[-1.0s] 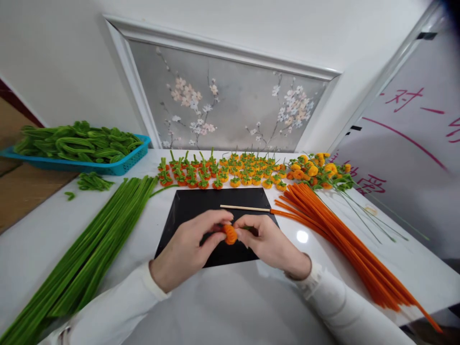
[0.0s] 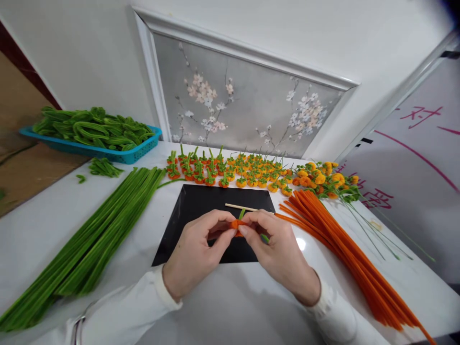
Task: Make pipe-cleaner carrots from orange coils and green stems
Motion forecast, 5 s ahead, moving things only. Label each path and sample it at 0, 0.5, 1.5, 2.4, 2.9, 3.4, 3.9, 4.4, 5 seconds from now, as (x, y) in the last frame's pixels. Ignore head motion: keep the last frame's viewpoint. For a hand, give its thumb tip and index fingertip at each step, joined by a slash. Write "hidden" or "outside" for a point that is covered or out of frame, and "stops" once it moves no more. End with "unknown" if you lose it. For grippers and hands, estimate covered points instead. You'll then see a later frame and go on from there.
left hand: (234, 231)/(240, 224) (234, 230)/(241, 231) (236, 229)/(240, 224) (233, 233)/(244, 221) (232, 234)/(247, 221) (236, 231)/(238, 228) (235, 230)/(234, 227) (238, 232)/(243, 230) (236, 226)/(238, 213)
right hand: (245, 227)/(240, 228) (242, 227)/(238, 229) (240, 230)/(237, 224) (245, 223)/(239, 218) (241, 231)/(240, 225) (243, 229)/(240, 226) (248, 227)/(239, 229) (247, 227)/(236, 227) (245, 224)/(233, 222)

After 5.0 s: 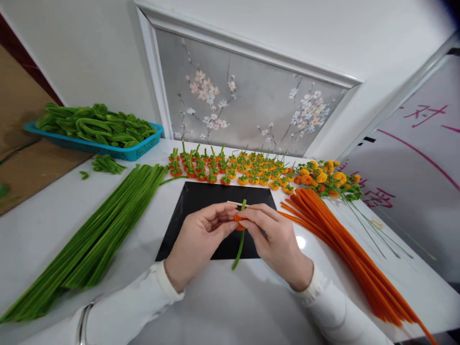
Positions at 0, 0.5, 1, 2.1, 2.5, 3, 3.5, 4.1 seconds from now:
left hand: (238, 222)/(240, 209) (240, 224)/(242, 219) (234, 213)/(238, 213) (235, 223)/(241, 217) (233, 225)/(242, 220) (236, 221)/(240, 218) (232, 224)/(231, 203) (234, 214)/(235, 206)
right hand: (247, 221)/(235, 219) (247, 219)/(246, 214) (247, 217)/(246, 215) (246, 224)/(241, 220) (246, 222)/(240, 222) (247, 220)/(238, 219) (246, 226)/(231, 216) (249, 218)/(242, 205)

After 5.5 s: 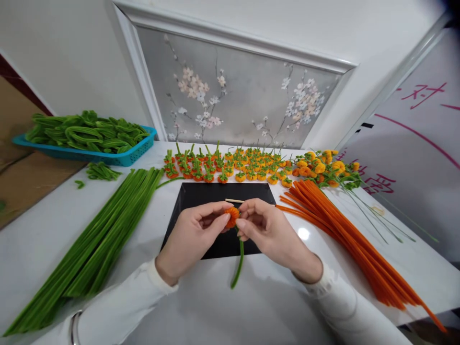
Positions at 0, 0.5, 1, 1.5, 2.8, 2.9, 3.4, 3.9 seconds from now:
left hand: (232, 217)/(237, 208) (229, 221)/(233, 219) (231, 225)/(234, 222) (233, 220)/(239, 209) (232, 216)/(235, 204) (229, 213)/(233, 200) (230, 215)/(236, 212) (233, 217)/(236, 216)
right hand: (238, 222)/(238, 214) (239, 226)/(234, 217) (239, 225)/(235, 223) (243, 223)/(233, 211) (240, 234)/(225, 237) (239, 232)/(226, 235) (252, 212)/(239, 203) (238, 226)/(227, 222)

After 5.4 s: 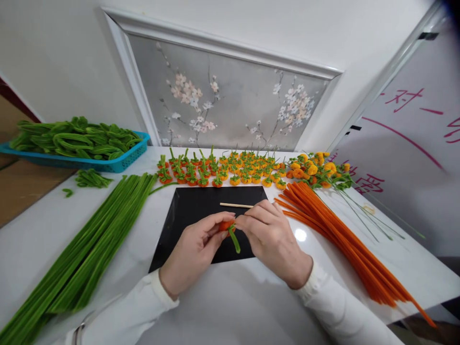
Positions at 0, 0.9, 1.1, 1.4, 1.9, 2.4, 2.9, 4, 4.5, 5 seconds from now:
orange pipe-cleaner coil with green stem: (228, 226) (226, 226) (226, 228) (226, 227) (230, 235) (231, 251) (224, 230) (224, 227) (226, 229) (230, 257)
left hand: (228, 232)/(235, 219) (227, 228)/(233, 218) (229, 231)/(235, 219) (230, 229)/(233, 220) (236, 237)/(238, 226) (233, 252)/(239, 251) (221, 235)/(233, 223) (228, 228)/(230, 219) (231, 229)/(229, 224) (239, 258)/(238, 251)
right hand: (244, 222)/(233, 224) (228, 230)/(226, 234) (225, 230)/(228, 233) (233, 233)/(229, 227) (240, 227)/(230, 233) (236, 240)/(229, 245) (236, 229)/(238, 242) (239, 225)/(239, 233) (237, 227)/(235, 231) (235, 243)/(229, 255)

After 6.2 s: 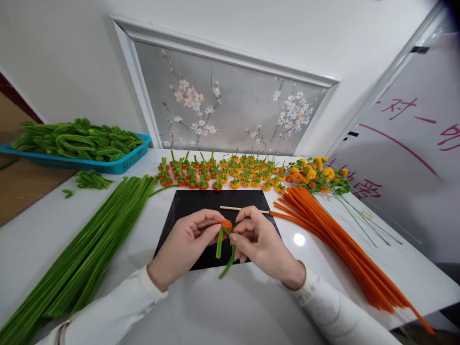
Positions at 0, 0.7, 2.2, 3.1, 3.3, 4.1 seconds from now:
orange pipe-cleaner coil with green stem: (226, 228) (227, 236) (226, 239) (229, 257) (232, 246) (227, 231)
left hand: (225, 225)/(226, 223) (229, 233)/(231, 229) (225, 222)/(233, 235) (230, 250)/(238, 253) (233, 245)/(241, 241) (228, 228)/(234, 227)
right hand: (231, 238)/(237, 225) (237, 230)/(226, 231) (243, 230)/(235, 234) (234, 246)/(233, 248) (237, 233)/(231, 238) (229, 249)/(230, 254)

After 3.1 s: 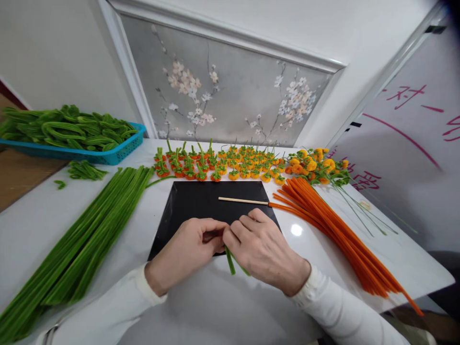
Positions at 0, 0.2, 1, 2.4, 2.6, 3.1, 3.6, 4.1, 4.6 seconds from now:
orange pipe-cleaner coil with green stem: (226, 247) (229, 237) (225, 222) (230, 202) (231, 206) (231, 212) (230, 207) (233, 208) (234, 207)
left hand: (227, 241)/(235, 243) (230, 235)/(238, 231) (225, 218)/(232, 217) (230, 202)/(231, 202) (231, 202)/(232, 204) (236, 209)/(234, 214) (230, 204)/(230, 208) (235, 207)/(234, 210) (230, 202)/(233, 205)
right hand: (232, 236)/(230, 238) (235, 224)/(229, 228) (227, 239)/(228, 244) (231, 198)/(233, 201) (233, 205)/(230, 204) (244, 211)/(233, 213) (240, 202)/(236, 205) (242, 209)/(235, 213) (245, 199)/(241, 204)

